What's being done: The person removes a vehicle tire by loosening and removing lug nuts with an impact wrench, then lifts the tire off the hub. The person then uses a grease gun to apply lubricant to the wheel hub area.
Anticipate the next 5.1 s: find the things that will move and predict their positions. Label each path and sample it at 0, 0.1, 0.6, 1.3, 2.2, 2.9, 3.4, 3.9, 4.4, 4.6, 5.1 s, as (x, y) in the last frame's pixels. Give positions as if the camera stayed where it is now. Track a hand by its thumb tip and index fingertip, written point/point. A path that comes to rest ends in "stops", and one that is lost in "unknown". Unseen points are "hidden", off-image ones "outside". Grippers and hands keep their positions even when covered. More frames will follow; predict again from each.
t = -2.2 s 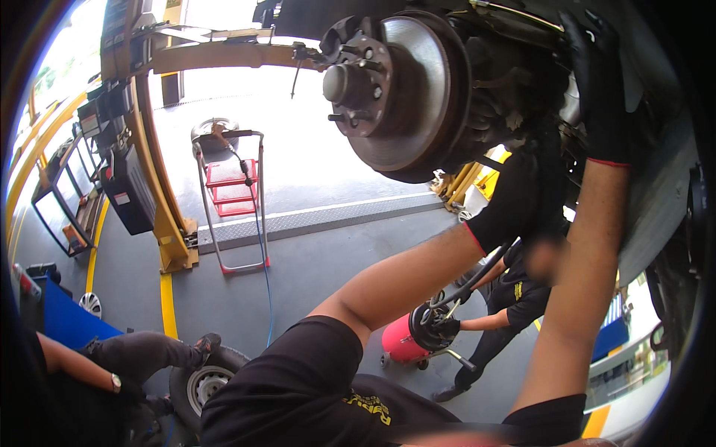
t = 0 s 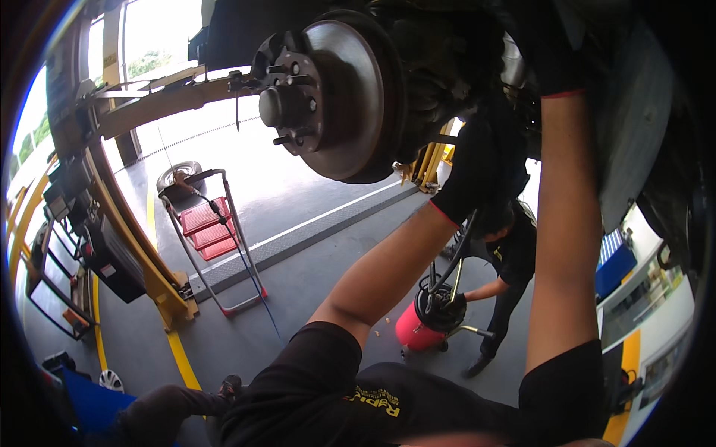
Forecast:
grease gun nozzle with black hose: (471, 221) (472, 220) (473, 209) (470, 209) (475, 211) (476, 212) (472, 218) (472, 216) (490, 191) (491, 191) (483, 196)
left hand: (484, 114)/(507, 128) (495, 127)/(507, 131) (502, 154)/(492, 107) (464, 111)/(487, 97) (511, 140)/(508, 123) (466, 118)/(500, 134) (480, 123)/(504, 127) (477, 116)/(504, 134) (493, 127)/(501, 111) (508, 137)/(504, 111) (513, 157)/(502, 111)
right hand: outside outside outside outside outside outside outside outside (499, 0)/(501, 9) outside/(499, 7) outside/(491, 5)

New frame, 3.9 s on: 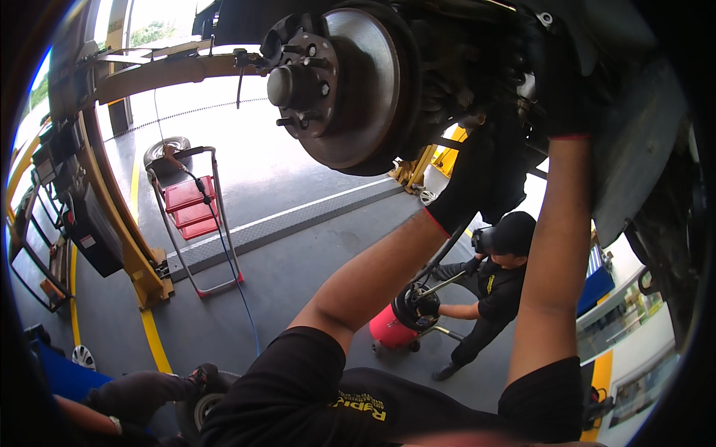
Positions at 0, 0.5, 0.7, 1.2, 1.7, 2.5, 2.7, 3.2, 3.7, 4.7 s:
grease gun nozzle with black hose: (467, 223) (486, 201) (488, 202) (480, 205) (467, 215) (464, 219) (463, 219) (481, 209) (459, 208) (468, 189)
left hand: (482, 127)/(506, 148) (497, 140)/(506, 126) (511, 151)/(510, 126) (513, 171)/(509, 126) (517, 167)/(518, 128) (511, 155)/(514, 138) (506, 163)/(508, 131) (495, 204)/(494, 188) (504, 177)/(504, 166) (483, 168)/(481, 164)
right hand: (525, 13)/(541, 23) (524, 21)/(523, 29) (521, 17)/(522, 27) (517, 15)/(517, 24) outside (517, 1)/(530, 8) (515, 7)/(524, 22) (551, 110)/(543, 129) (574, 106)/(563, 112) (531, 73)/(556, 85)

